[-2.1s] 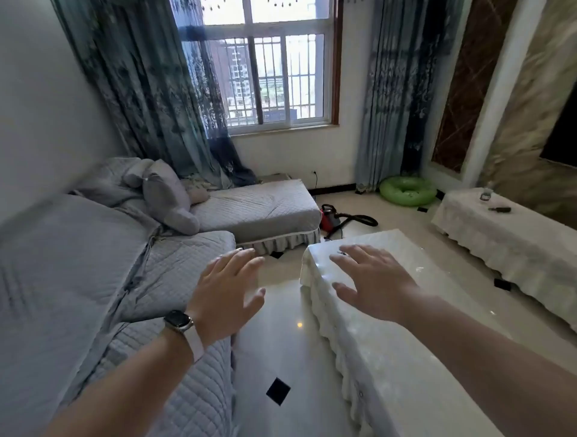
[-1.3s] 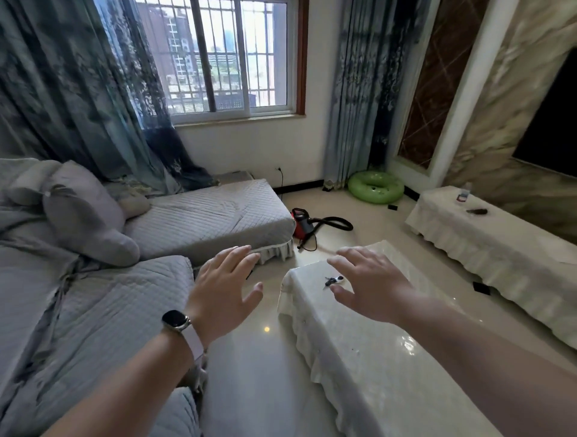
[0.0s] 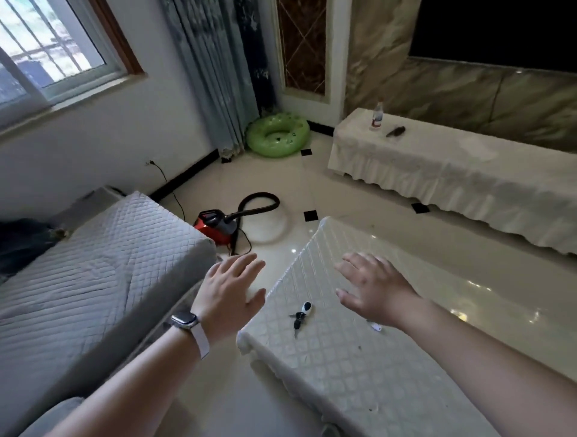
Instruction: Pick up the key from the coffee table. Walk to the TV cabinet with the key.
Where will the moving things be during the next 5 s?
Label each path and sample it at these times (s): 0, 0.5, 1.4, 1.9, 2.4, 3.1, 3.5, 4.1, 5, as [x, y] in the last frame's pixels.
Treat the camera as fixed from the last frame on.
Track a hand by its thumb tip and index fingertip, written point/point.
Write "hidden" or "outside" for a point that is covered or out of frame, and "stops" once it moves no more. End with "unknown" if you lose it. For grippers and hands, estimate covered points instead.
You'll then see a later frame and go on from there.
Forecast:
key bunch with white oval fob: [302, 316] [302, 316] [302, 316] [304, 313] [313, 298] [356, 267] [432, 335] outside hidden
small metal key with white tag: [375, 326] [375, 326] [375, 326] [370, 325] [357, 306] [393, 295] [491, 380] hidden hidden
left hand: [262, 293]/[260, 265] [293, 286]/[296, 272] [307, 316]/[298, 312] [304, 317]/[297, 316] [313, 303]/[312, 300] [358, 260]/[354, 258] [438, 324]/[431, 321] outside unknown
right hand: [339, 292]/[339, 269] [365, 302]/[370, 292] [372, 328]/[378, 315] [370, 326]/[373, 326] [351, 304]/[352, 304] [381, 289]/[382, 287] [475, 372]/[476, 377] unknown

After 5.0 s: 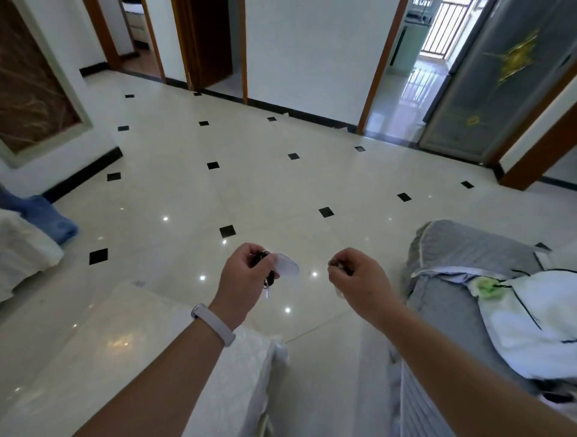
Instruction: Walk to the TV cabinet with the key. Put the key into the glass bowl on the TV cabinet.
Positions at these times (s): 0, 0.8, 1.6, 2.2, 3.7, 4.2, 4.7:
key bunch with white oval fob: [274, 267] [320, 168] [240, 131] [137, 114] outside outside outside
small metal key with white tag: [340, 268] [368, 156] [275, 114] [170, 84] outside outside outside
left hand: [272, 256]/[268, 257] [321, 158]/[316, 161] [237, 121]/[235, 122] [131, 103]/[128, 105] outside outside outside
right hand: [332, 270]/[331, 271] [362, 161]/[362, 160] [272, 120]/[273, 120] [168, 91]/[169, 91] outside outside outside

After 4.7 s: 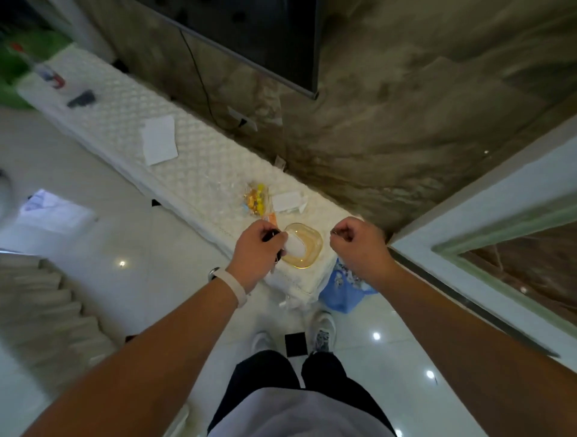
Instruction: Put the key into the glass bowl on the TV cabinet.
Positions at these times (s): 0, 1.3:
small metal key with white tag: [342, 234] [305, 240]
right hand: [331, 237]/[333, 237] [314, 243]/[316, 235]

